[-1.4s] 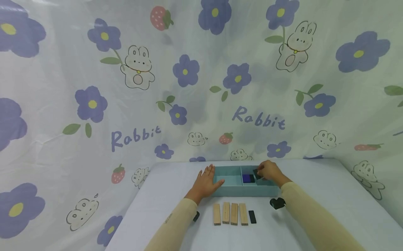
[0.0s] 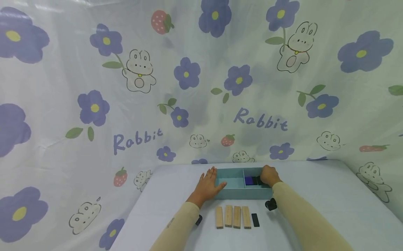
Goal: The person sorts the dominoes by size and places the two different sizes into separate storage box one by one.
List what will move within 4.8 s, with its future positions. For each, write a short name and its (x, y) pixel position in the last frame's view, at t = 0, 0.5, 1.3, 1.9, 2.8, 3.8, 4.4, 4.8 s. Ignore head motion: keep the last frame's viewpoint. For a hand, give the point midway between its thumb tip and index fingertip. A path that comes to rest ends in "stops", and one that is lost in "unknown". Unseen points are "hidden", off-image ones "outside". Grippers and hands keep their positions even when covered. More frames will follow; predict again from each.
small black domino: (255, 220) (255, 220) (255, 220) (255, 220) (255, 220) (259, 217) (263, 198) (265, 180)
right hand: (260, 177) (259, 178) (257, 177) (258, 181) (252, 211) (252, 218) (255, 197) (260, 179)

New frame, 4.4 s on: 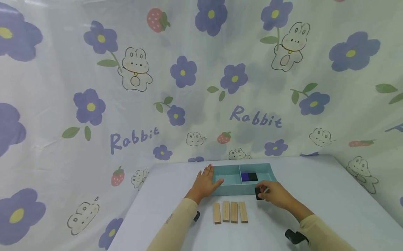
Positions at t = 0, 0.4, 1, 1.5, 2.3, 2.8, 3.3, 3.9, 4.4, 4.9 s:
small black domino: (259, 193) (261, 175) (259, 172) (259, 175) stops
right hand: (251, 193) (256, 175) (256, 172) (255, 173) (255, 174) (256, 172) (253, 167) (256, 169) (258, 172) (261, 173)

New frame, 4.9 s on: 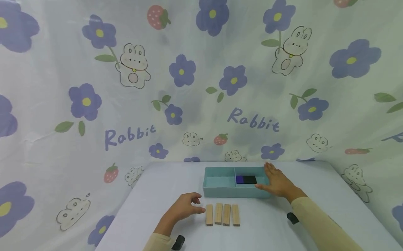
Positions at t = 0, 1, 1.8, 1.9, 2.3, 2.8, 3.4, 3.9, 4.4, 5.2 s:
large plain wooden domino: (209, 215) (209, 215) (212, 214) (212, 214) (210, 210) (212, 204) (214, 185) (222, 172) (229, 174) (232, 180)
left hand: (196, 205) (202, 216) (205, 213) (205, 212) (202, 206) (204, 200) (206, 183) (215, 172) (221, 174) (224, 181)

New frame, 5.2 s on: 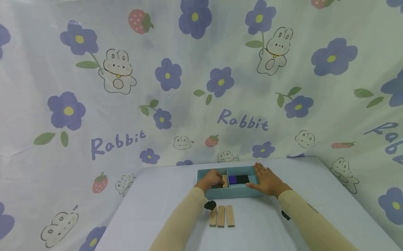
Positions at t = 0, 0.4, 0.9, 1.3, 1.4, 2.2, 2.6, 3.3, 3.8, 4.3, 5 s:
large plain wooden domino: (213, 217) (213, 217) (213, 217) (213, 217) (213, 217) (213, 217) (213, 217) (213, 217) (213, 215) (212, 214) (213, 193)
left hand: (218, 182) (218, 184) (218, 186) (217, 185) (217, 184) (213, 190) (210, 200) (208, 215) (208, 216) (206, 211) (206, 190)

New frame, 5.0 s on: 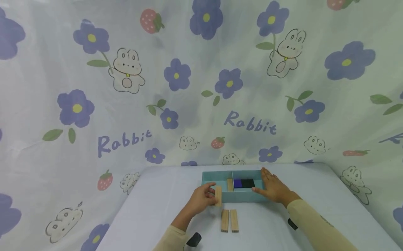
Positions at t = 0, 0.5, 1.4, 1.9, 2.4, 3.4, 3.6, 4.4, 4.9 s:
large plain wooden domino: (218, 196) (220, 184) (223, 180) (223, 185) stops
left hand: (210, 193) (213, 183) (216, 181) (216, 187) (218, 189) (218, 189) (217, 187) (217, 183) (215, 193)

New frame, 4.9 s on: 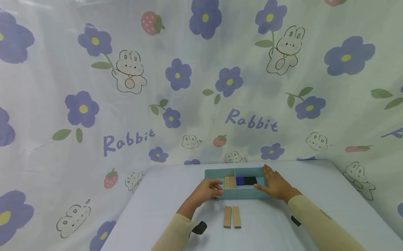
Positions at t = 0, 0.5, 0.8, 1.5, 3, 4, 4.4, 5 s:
large plain wooden domino: (227, 217) (227, 217) (227, 217) (227, 216) (220, 193) (221, 176) (222, 179) (222, 181)
left hand: (217, 190) (218, 209) (220, 213) (222, 217) (213, 192) (214, 176) (215, 180) (214, 183)

